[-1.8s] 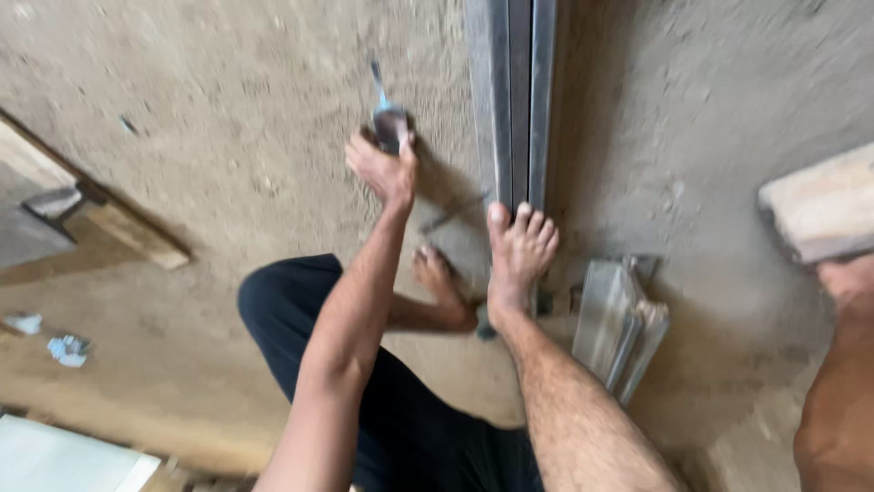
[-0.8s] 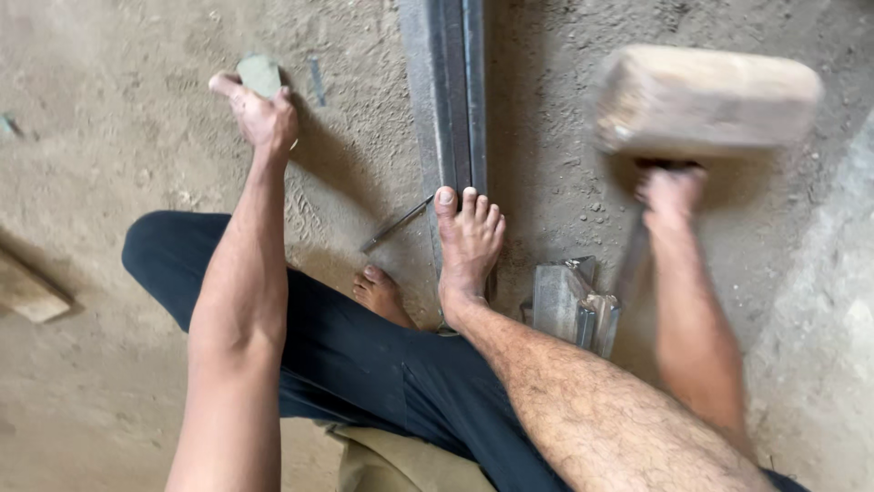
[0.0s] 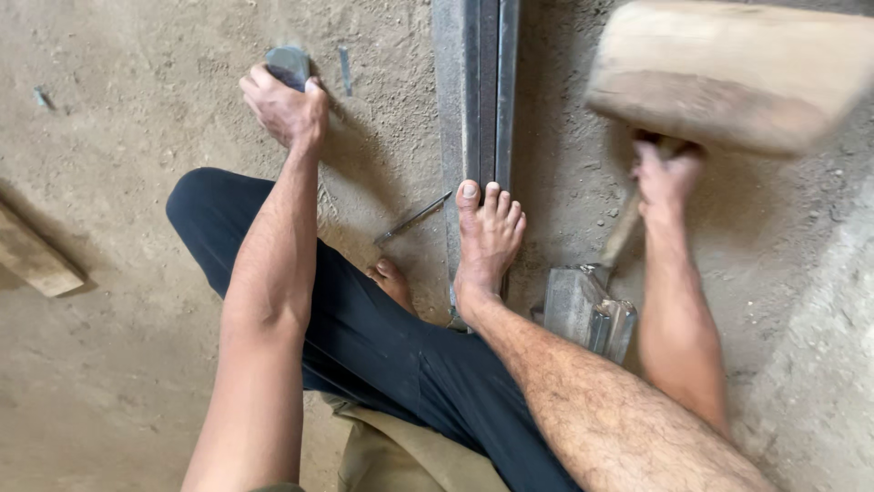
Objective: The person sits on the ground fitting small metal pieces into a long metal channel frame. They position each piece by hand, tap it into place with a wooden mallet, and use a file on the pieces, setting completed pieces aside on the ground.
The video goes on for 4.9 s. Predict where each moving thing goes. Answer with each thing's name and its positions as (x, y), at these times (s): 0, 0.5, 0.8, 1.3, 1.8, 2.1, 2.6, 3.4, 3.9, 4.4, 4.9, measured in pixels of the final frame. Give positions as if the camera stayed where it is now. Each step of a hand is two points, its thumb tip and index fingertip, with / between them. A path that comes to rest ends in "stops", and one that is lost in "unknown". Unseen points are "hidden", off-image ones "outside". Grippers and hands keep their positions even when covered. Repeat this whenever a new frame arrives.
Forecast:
large wooden mallet: (717, 93) (684, 95) (648, 113) (643, 128) (646, 121) (648, 116) (663, 142) stops
notched sheet-metal piece: (287, 71) (289, 70) (288, 71) (290, 77) (290, 73) (281, 70) (489, 175) (526, 223) (546, 223) (543, 230) (545, 236)
stack of flat sheet-metal blanks: (288, 74) (289, 74) (288, 75) (293, 92) (300, 88) (315, 85) stops
left hand: (307, 66)/(257, 47) (308, 67)/(271, 63) (321, 70)/(265, 60) (313, 68)/(273, 64) (304, 68)/(273, 70) (291, 73)/(269, 74) (482, 235)/(485, 143) (507, 267)/(521, 174) (519, 272)/(541, 181) (529, 276)/(545, 183) (535, 275)/(550, 188)
right hand: (468, 191)/(482, 193) (475, 182)/(499, 179) (472, 181)/(494, 185) (475, 184)/(491, 182) (476, 177)/(500, 175) (481, 185)/(501, 183) (483, 283)/(540, 181) (479, 296)/(544, 196) (479, 293)/(562, 202) (484, 296)/(562, 202) (500, 293)/(580, 209)

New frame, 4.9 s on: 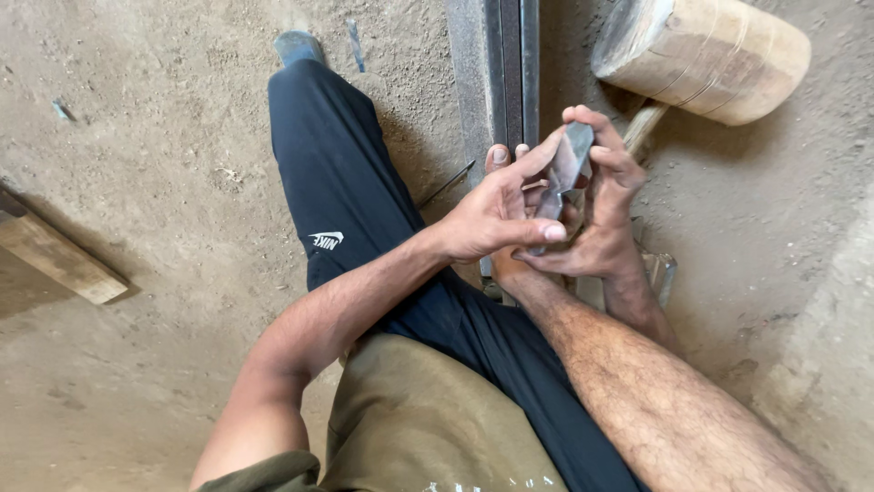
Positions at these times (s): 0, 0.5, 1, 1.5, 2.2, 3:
notched sheet-metal piece: (563, 184) (573, 183) outside outside outside outside
left hand: (554, 231)/(563, 132) (535, 181)/(546, 114) outside outside outside outside
right hand: (518, 254)/(601, 149) (517, 259)/(595, 116) (539, 75)/(516, 83) (533, 85)/(523, 84) (504, 106)/(521, 81) (512, 96)/(518, 80)

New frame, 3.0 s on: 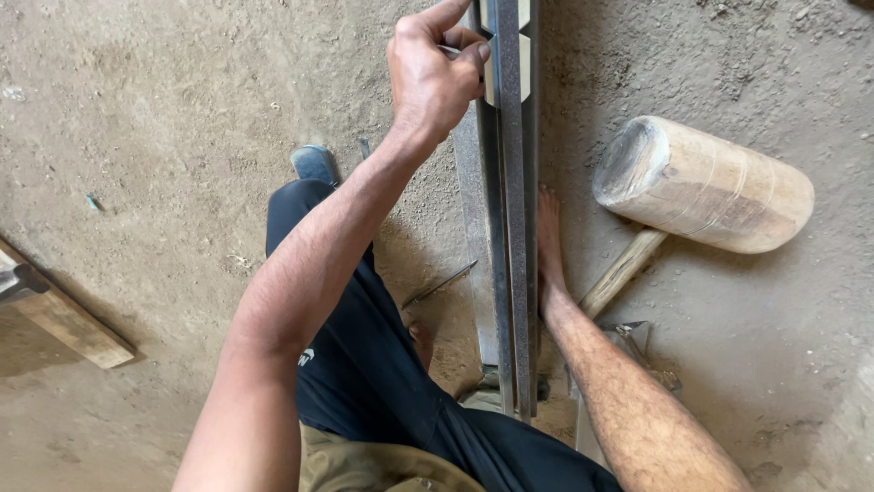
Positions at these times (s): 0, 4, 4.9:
notched sheet-metal piece: (505, 41) (508, 54) (511, 13)
left hand: (475, 44)/outside (514, 17)/(531, 15) (497, 65)/outside

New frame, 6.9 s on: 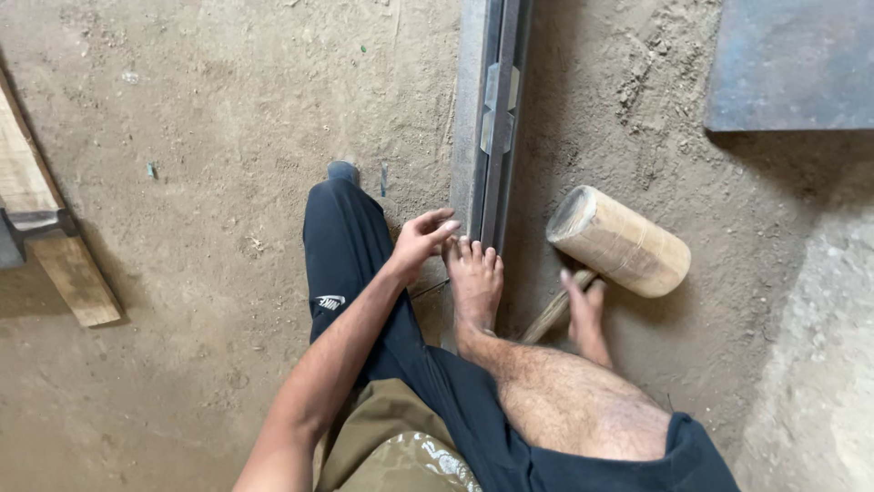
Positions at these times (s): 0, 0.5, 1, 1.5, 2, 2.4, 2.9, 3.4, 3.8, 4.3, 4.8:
large wooden mallet: (615, 249) (653, 248) (858, 43) (817, 53) (562, 63) (619, 34) (411, 163) (415, 127) (412, 117) (402, 112) (412, 107)
left hand: (460, 217)/(458, 202) (499, 203)/(483, 188) (500, 195)/(483, 181) (498, 193)/(484, 180) (497, 170)/(491, 157) (491, 176)/(476, 152) (478, 227)/(472, 203) (479, 212)/(468, 188) (477, 209)/(466, 184) (481, 200)/(473, 189) (482, 196)/(468, 174)
right hand: (555, 256)/(588, 249) (598, 261)/(590, 247) (595, 106)/(612, 92) (620, 209)/(645, 183) (522, 227)/(535, 203) (527, 182)/(544, 163) (467, 263)/(478, 224) (465, 257)/(480, 210) (464, 256)/(479, 200) (461, 250)/(470, 200) (463, 245)/(474, 199)

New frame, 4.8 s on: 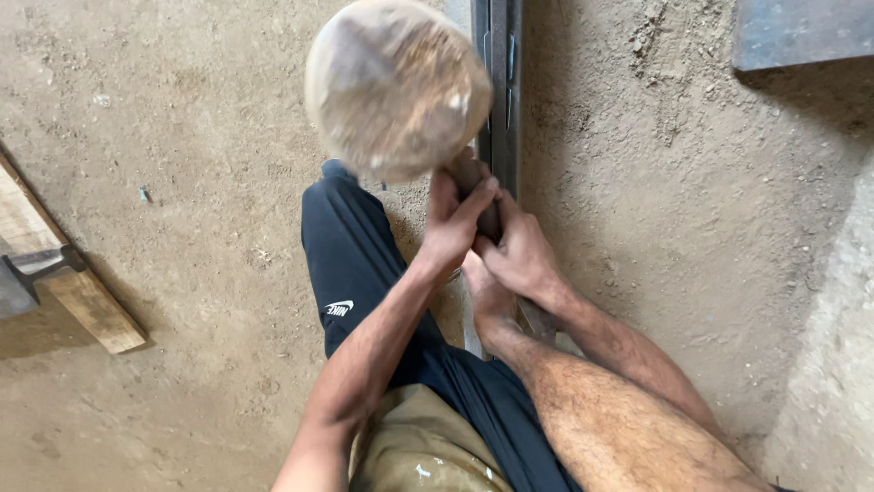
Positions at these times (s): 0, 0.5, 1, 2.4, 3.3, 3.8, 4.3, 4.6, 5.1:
large wooden mallet: (402, 98) (417, 98) (811, 78) (769, 42) (549, 42) (592, 42) (622, 109) (631, 143) (631, 143)
thin metal file: (451, 274) (451, 274) (451, 274) (451, 274) hidden hidden (388, 132) (429, 153) (460, 159)
left hand: (490, 184)/(472, 162) (503, 192)/(492, 175) (775, 239)/(741, 218) (515, 181)/(491, 162) (467, 243)/(461, 243) (464, 248)/(460, 236) (341, 68)/(370, 90) (429, 114)/(442, 102) (464, 159)/(470, 128)
right hand: (475, 238)/(481, 186) (495, 244)/(501, 197) (466, 233)/(464, 218) (623, 223)/(634, 200) (524, 178)/(534, 160) (537, 175)/(550, 156) (469, 226)/(493, 197) (468, 234)/(489, 213) unknown

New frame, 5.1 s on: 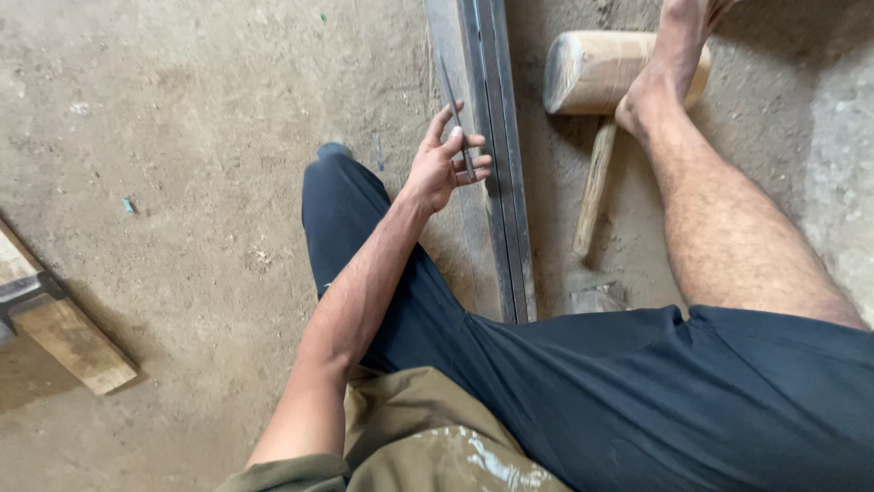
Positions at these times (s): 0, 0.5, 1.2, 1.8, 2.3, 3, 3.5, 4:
notched sheet-metal piece: (485, 44) (485, 44) (485, 44) (485, 65) (486, 72) (494, 55) (491, 36) (492, 41)
thin metal file: (457, 120) (472, 122) (498, 154) (496, 145) (493, 143) (444, 150) (432, 170) (432, 170)
long dark steel bar: (500, 144) (500, 144) (513, 144) (535, 145) stops
left hand: (458, 128)/(458, 101) (476, 147)/(485, 134) (502, 182)/(514, 191) (506, 170)/(514, 177) (504, 163)/(513, 169) (454, 163)/(453, 162) (501, 45)/(489, 75) (499, 63)/(490, 93)

